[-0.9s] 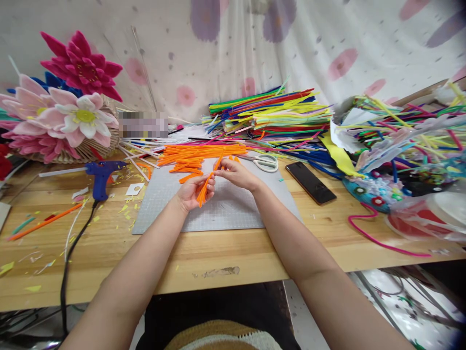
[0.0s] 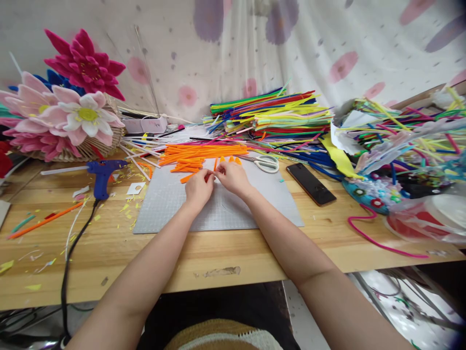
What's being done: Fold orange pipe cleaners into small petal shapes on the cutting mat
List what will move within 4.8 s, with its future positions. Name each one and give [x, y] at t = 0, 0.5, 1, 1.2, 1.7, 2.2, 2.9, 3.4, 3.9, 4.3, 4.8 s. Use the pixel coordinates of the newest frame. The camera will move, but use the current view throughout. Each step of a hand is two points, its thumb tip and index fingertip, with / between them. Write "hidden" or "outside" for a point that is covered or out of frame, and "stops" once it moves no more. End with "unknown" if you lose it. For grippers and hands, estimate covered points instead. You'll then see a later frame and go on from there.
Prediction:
orange pipe cleaner petal: [215, 170] [210, 180] [203, 185] [205, 182] [217, 178] [216, 176] [216, 177] [215, 176] [217, 177] [219, 182] [226, 188]
left hand: [213, 175]/[214, 176] [213, 171]/[210, 174] [204, 169]/[202, 169] [208, 166]/[205, 170] [202, 167]/[204, 164] [212, 177]/[215, 176] [214, 174]/[216, 178] [212, 177]/[215, 182] [208, 175]/[210, 178] [213, 181]/[212, 184] [224, 190]/[223, 197]
right hand: [215, 172]/[217, 175] [213, 170]/[214, 173] [204, 179]/[205, 183] [204, 178]/[205, 182] [217, 177]/[219, 178] [215, 171]/[218, 174] [216, 172]/[214, 174] [213, 172]/[212, 175] [211, 171]/[214, 177] [214, 180]/[219, 183] [226, 190]/[228, 193]

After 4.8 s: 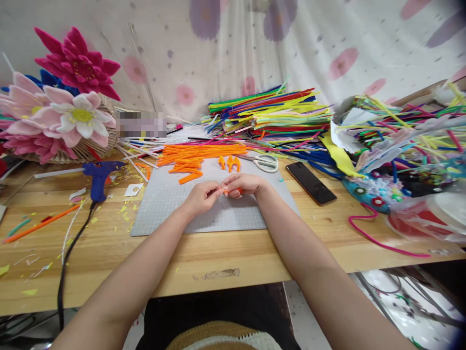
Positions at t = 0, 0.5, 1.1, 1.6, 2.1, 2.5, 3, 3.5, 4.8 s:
orange pipe cleaner petal: [224, 189] [220, 185] [212, 184] [213, 183] [219, 184] [220, 188] [216, 186] [210, 183] [213, 184]
left hand: [223, 191]/[221, 198] [218, 179]/[216, 189] [211, 178]/[206, 186] [210, 180]/[208, 186] [216, 184]/[215, 189] [221, 188]/[219, 195] [215, 177]/[210, 184] [208, 170]/[208, 178] [215, 178]/[214, 179]
right hand: [225, 191]/[226, 194] [217, 184]/[221, 186] [211, 185]/[218, 193] [210, 181]/[215, 187] [214, 184]/[220, 188] [219, 188]/[222, 193] [211, 183]/[213, 187] [205, 176]/[210, 184] [211, 174]/[213, 176]

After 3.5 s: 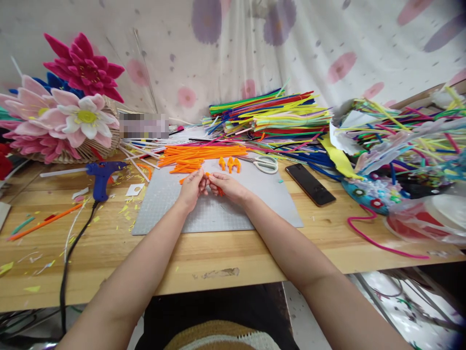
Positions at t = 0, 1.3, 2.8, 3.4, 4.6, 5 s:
orange pipe cleaner petal: [210, 184] [213, 185] [215, 180] [216, 181] [215, 175] [215, 175]
left hand: [209, 171]/[209, 179] [216, 179]/[215, 179] [219, 184]/[218, 184] [218, 183]/[218, 184] [210, 179]/[214, 177] [213, 174]/[215, 177]
right hand: [206, 176]/[210, 184] [211, 175]/[214, 176] [213, 178]/[217, 178] [214, 179]/[219, 181] [213, 171]/[217, 175] [213, 172]/[216, 175]

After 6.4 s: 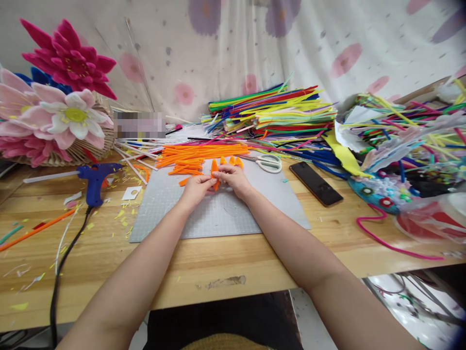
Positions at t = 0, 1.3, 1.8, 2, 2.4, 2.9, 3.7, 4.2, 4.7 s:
orange pipe cleaner petal: [215, 174] [219, 171] [220, 172] [219, 169] [218, 170] [223, 167] stops
left hand: [221, 179]/[220, 182] [221, 182]/[221, 184] [217, 178]/[222, 181] [217, 180]/[221, 181] [217, 179]/[220, 180] [221, 182]/[217, 182] [218, 177]/[213, 168] [216, 174]/[214, 173] [222, 176]/[219, 177]
right hand: [212, 173]/[216, 174] [217, 177]/[213, 177] [215, 174]/[223, 178] [214, 173]/[221, 178] [216, 175]/[219, 178] [220, 168]/[228, 173] [216, 165]/[225, 173] stops

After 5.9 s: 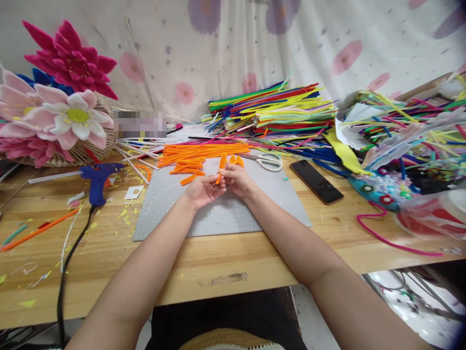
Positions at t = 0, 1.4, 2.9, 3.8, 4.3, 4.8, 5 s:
left hand: [220, 176]/[221, 176] [219, 179]/[221, 179] [214, 177]/[212, 179] [219, 181]/[219, 181] [218, 184]/[221, 182] [217, 177]/[215, 177] [215, 178]/[215, 178]

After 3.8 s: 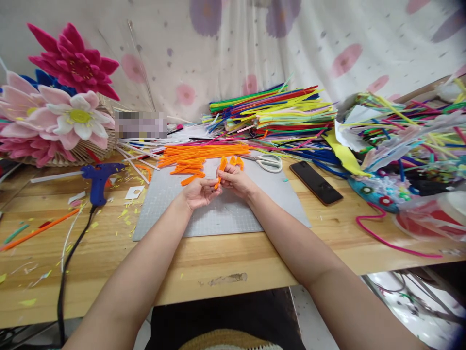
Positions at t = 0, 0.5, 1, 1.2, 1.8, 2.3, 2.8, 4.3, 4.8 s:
orange pipe cleaner petal: [222, 169] [223, 170] [220, 166] [221, 166] [222, 167] [219, 166] [206, 175] [205, 181] [207, 181]
white-handled scissors: [265, 161] [265, 161] [265, 161] [265, 161] [265, 161] [265, 161] [265, 161] [272, 170] [252, 173]
left hand: [219, 182]/[220, 181] [218, 184]/[221, 183] [217, 177]/[215, 178] [215, 179]/[215, 179] [219, 180]/[218, 181] [220, 176]/[215, 176] [215, 179]/[210, 177] [212, 181]/[214, 180] [212, 182]/[214, 181]
right hand: [217, 172]/[219, 176] [219, 174]/[220, 176] [214, 172]/[223, 174] [213, 173]/[221, 175] [215, 172]/[222, 174] [213, 172]/[222, 176] [212, 182]/[216, 183] [280, 176]/[280, 174] [259, 177]/[257, 169]

